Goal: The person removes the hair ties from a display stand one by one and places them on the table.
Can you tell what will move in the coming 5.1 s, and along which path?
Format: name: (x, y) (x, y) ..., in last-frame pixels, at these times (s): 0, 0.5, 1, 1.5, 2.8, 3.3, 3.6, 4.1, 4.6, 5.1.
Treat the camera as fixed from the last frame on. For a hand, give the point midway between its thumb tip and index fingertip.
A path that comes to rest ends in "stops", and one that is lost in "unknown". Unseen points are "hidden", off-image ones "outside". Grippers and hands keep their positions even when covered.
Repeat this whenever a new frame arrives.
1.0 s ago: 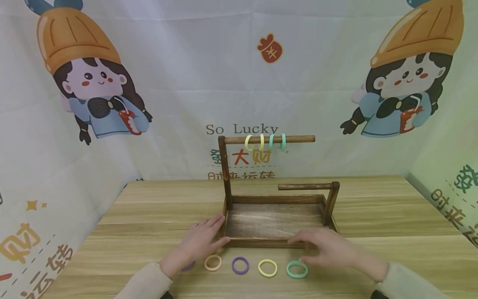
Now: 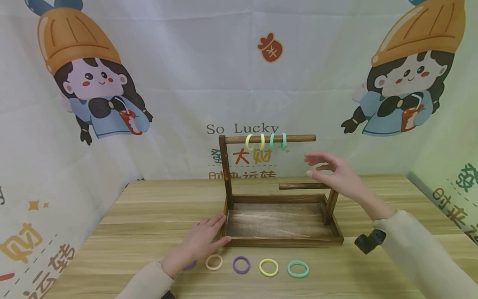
mint green hair tie: (285, 140) (285, 140) (285, 140) (285, 140) (284, 140) (287, 139) (291, 138) (300, 138) (307, 138) (311, 137)
right hand: (296, 163) (298, 140) (289, 131) (280, 131) (271, 142) (275, 142) (279, 141) (286, 140) (292, 140) (295, 139)

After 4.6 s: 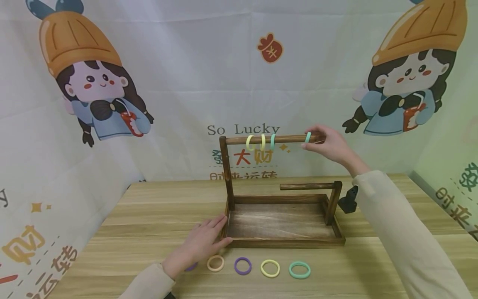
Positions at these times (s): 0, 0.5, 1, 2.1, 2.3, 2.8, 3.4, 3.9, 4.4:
mint green hair tie: (308, 138) (311, 137) (314, 137) (325, 143) (326, 146) (326, 155) (324, 164) (323, 176) (323, 186)
right hand: (293, 140) (296, 140) (299, 138) (310, 143) (312, 146) (312, 153) (309, 162) (308, 172) (308, 182)

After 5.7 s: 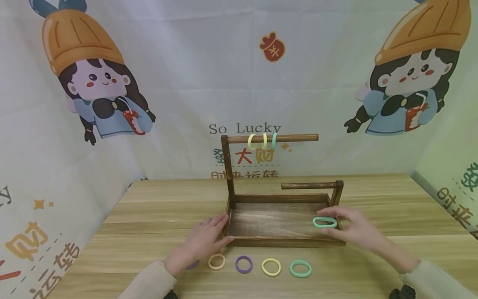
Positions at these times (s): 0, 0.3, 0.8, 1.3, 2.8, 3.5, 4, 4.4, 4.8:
mint green hair tie: (325, 222) (325, 233) (326, 246) (327, 255) (328, 264) stops
right hand: (309, 216) (309, 228) (310, 240) (310, 248) (312, 236) (303, 200) (301, 180) (298, 168) (295, 154)

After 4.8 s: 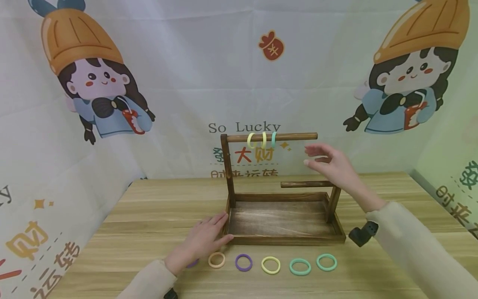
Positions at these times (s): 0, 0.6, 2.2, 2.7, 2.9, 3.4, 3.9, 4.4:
mint green hair tie: (273, 139) (273, 139) (273, 139) (274, 138) (274, 138) (275, 138) (278, 138) (287, 136)
right hand: (295, 153) (288, 136) (267, 136) (263, 140) (263, 140) (263, 141) (266, 140) (274, 139)

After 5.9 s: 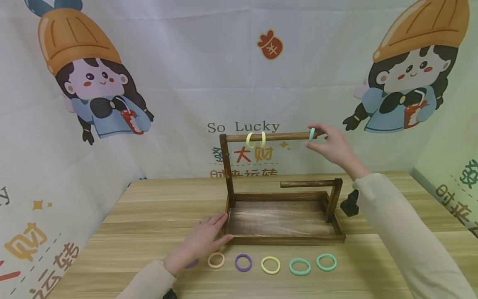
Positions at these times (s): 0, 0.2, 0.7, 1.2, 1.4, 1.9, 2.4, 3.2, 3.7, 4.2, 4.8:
mint green hair tie: (311, 135) (315, 134) (322, 136) (329, 140) (330, 143) (333, 148) (335, 155) (338, 168) (340, 179) (345, 187) (346, 203)
right hand: (295, 136) (298, 136) (305, 137) (311, 141) (314, 143) (315, 148) (318, 155) (319, 167) (322, 176) (326, 184) (328, 200)

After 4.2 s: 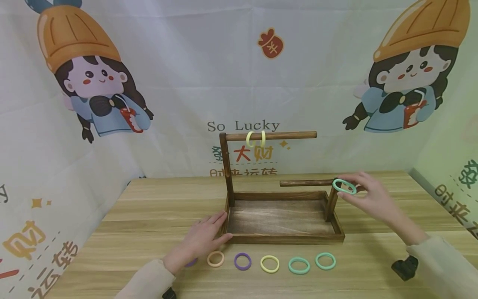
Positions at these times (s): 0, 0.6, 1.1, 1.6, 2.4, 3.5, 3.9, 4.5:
mint green hair tie: (344, 187) (345, 202) (347, 218) (350, 238) (353, 256) stops
right hand: (326, 183) (328, 199) (328, 215) (330, 233) (332, 250) (336, 241) (335, 226) (329, 205)

